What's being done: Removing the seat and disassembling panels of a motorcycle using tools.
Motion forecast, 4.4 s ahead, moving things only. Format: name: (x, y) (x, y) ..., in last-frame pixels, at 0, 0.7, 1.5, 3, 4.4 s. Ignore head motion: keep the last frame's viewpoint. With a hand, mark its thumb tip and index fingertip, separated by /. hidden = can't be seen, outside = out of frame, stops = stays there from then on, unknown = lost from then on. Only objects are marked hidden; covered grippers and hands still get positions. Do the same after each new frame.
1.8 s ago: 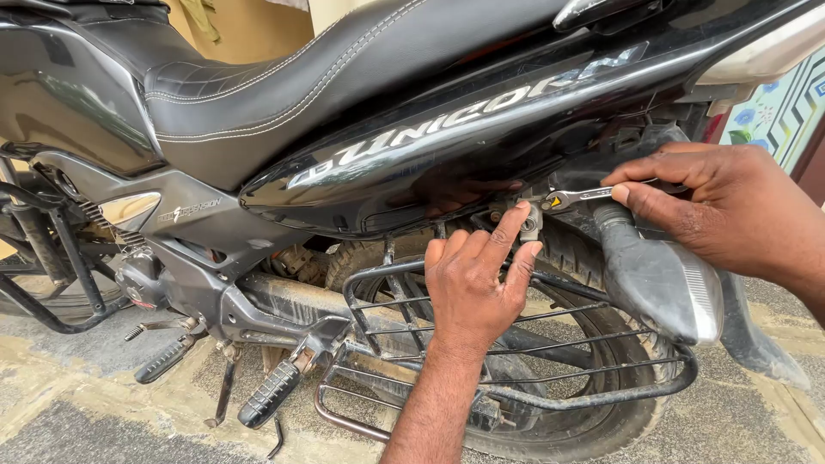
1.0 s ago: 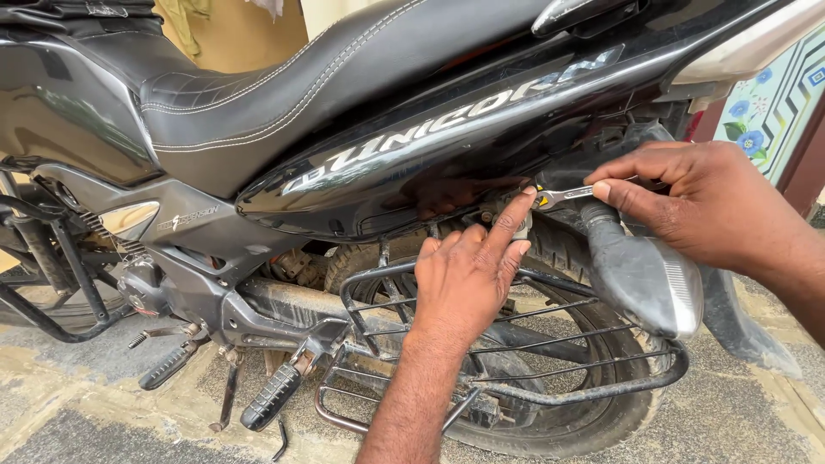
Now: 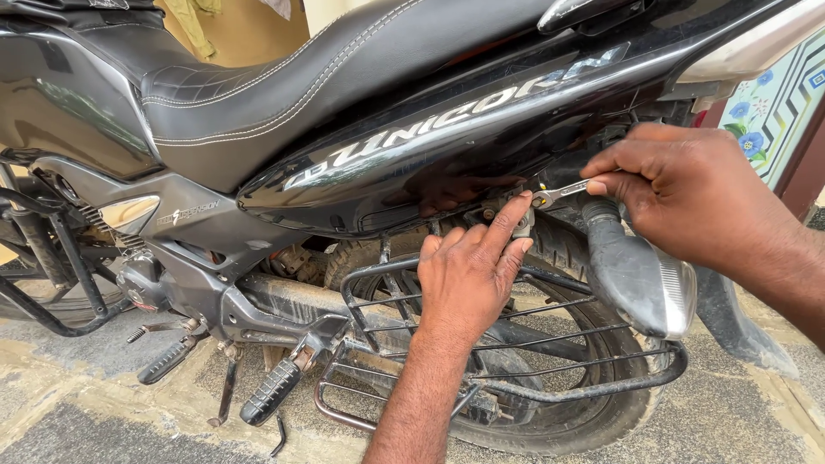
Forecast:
silver wrench: (577, 187) (573, 193) (568, 200) hidden (570, 209)
left hand: (529, 243)/(525, 193) (527, 255)/(497, 226) (520, 253)/(509, 199) (519, 265)/(492, 253) (524, 260)/(501, 211)
right hand: (597, 187)/(592, 172) (533, 223)/(494, 209) (595, 198)/(591, 183) (527, 224)/(515, 221) (596, 192)/(614, 201)

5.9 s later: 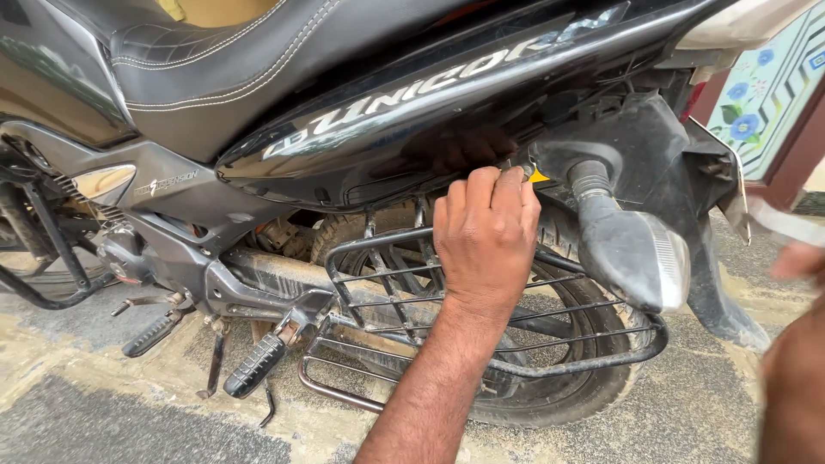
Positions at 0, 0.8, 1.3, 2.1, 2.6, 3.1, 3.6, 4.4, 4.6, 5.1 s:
silver wrench: hidden (715, 289) (707, 284) (719, 282) (639, 259) (565, 238) (548, 230) (544, 223) (539, 219) (536, 219)
small metal bolt: (527, 169) (540, 170) (536, 171) (549, 159) (555, 155) (549, 160) (538, 167) (533, 164) hidden hidden
left hand: (529, 187)/(516, 170) (540, 184)/(532, 175) (538, 185)/(527, 174) (550, 178)/(542, 164) (553, 174)/(546, 160) (541, 180)/(542, 163) (540, 182)/(527, 174) (533, 183)/(523, 165) stops

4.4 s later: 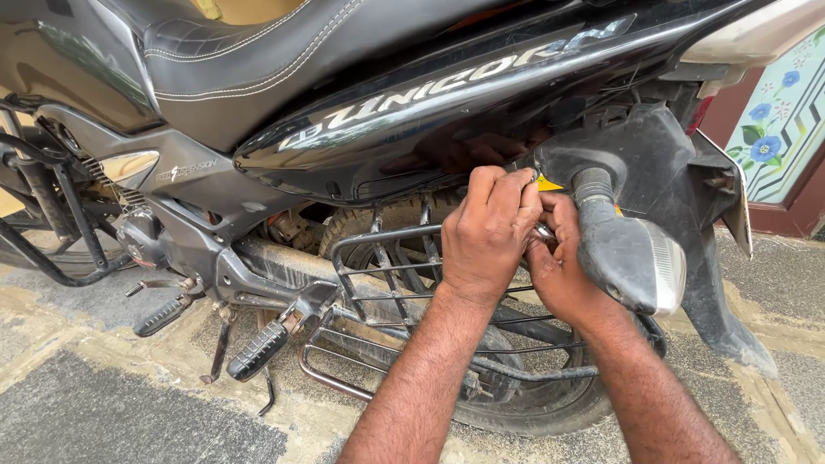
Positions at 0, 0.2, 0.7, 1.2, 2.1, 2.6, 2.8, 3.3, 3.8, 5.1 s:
silver wrench: (544, 232) (540, 229) (538, 228) (536, 228) (530, 222) (532, 222) (534, 224) (533, 221) (528, 219) (523, 226)
small metal bolt: (534, 174) hidden hidden hidden hidden (517, 173) (517, 171) (517, 167) (516, 163) hidden
left hand: (534, 192)/(525, 175) (532, 189)/(522, 174) (534, 190)/(523, 170) (525, 188)/(516, 175) (527, 184)/(508, 173) (525, 184)/(508, 170) (530, 184)/(515, 172) (525, 182)/(514, 167) (524, 176)/(505, 173) (521, 186)/(500, 173)
right hand: (525, 231)/(527, 196) (521, 231)/(515, 202) (524, 230)/(512, 198) (519, 228)/(509, 197) (513, 221)/(503, 200) (513, 223)/(505, 199) (518, 225)/(507, 195) (513, 222)/(507, 192) (511, 218)/(501, 193) (505, 223)/(501, 197)

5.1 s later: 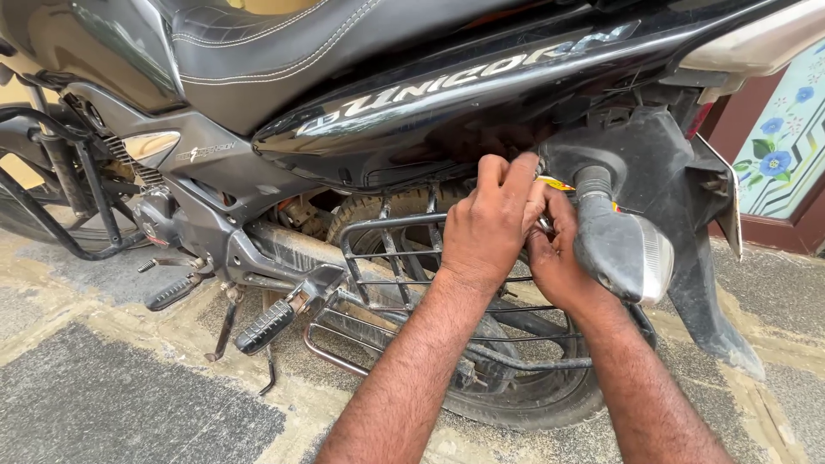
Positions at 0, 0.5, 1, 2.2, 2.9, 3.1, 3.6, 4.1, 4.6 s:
left hand: (547, 185)/(525, 171) (543, 184)/(524, 180) (548, 185)/(527, 177) (530, 185)/(519, 174) (539, 175)/(514, 170) (533, 180)/(516, 173) (525, 177)/(508, 172) (519, 175)/(504, 175) (520, 180)/(510, 170)
right hand: (525, 221)/(523, 194) (522, 220)/(520, 192) (525, 212)/(521, 185) (522, 216)/(529, 192) (520, 216)/(525, 190) (522, 216)/(526, 190) (516, 213)/(521, 198) (511, 222)/(509, 201) (511, 214)/(508, 206)

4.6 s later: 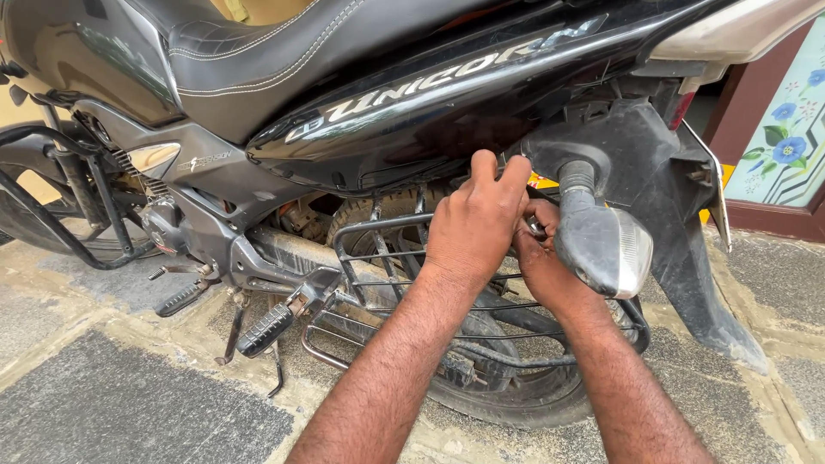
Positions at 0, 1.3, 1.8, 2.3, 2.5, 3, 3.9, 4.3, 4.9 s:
silver wrench: (535, 227) (527, 238) (527, 236) (522, 234) (527, 231) (531, 233) (527, 228) (525, 225) (504, 219)
left hand: (519, 188)/(508, 179) (502, 193)/(501, 188) (502, 188)/(504, 178) (499, 188)/(501, 176) (497, 188)/(502, 176) (498, 193)/(497, 182) (481, 213)/(470, 199) (482, 208)/(473, 192) (476, 189)/(460, 180)
right hand: (513, 221)/(510, 212) (514, 235)/(510, 213) (511, 227)/(511, 208) (504, 230)/(510, 211) (507, 227)/(512, 209) (508, 223)/(522, 182) (492, 219)/(498, 204) (488, 218)/(502, 204) (482, 215)/(496, 208)

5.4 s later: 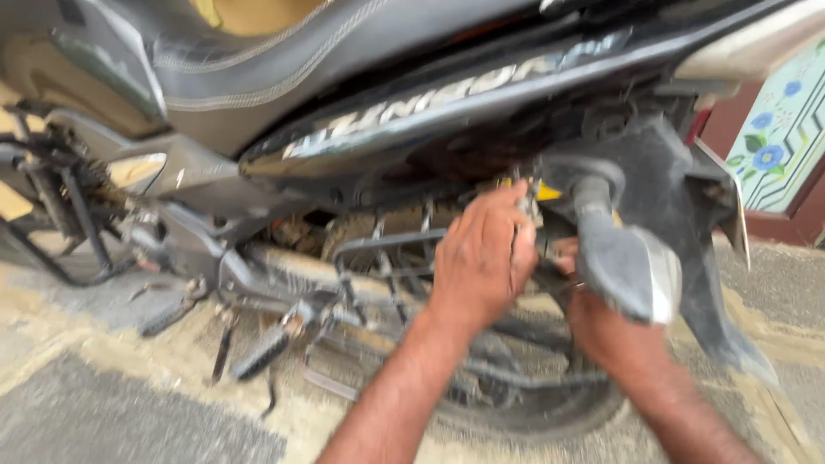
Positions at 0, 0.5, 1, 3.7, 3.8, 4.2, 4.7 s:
silver wrench: (708, 379) outside outside hidden hidden hidden hidden
left hand: (528, 228)/(519, 217) (524, 223)/(508, 214) outside (666, 289)/(640, 276) (646, 309)/(616, 311) (677, 327)/(610, 314) (759, 19)/(698, 67)
right hand: (577, 278)/(561, 251) outside outside unknown

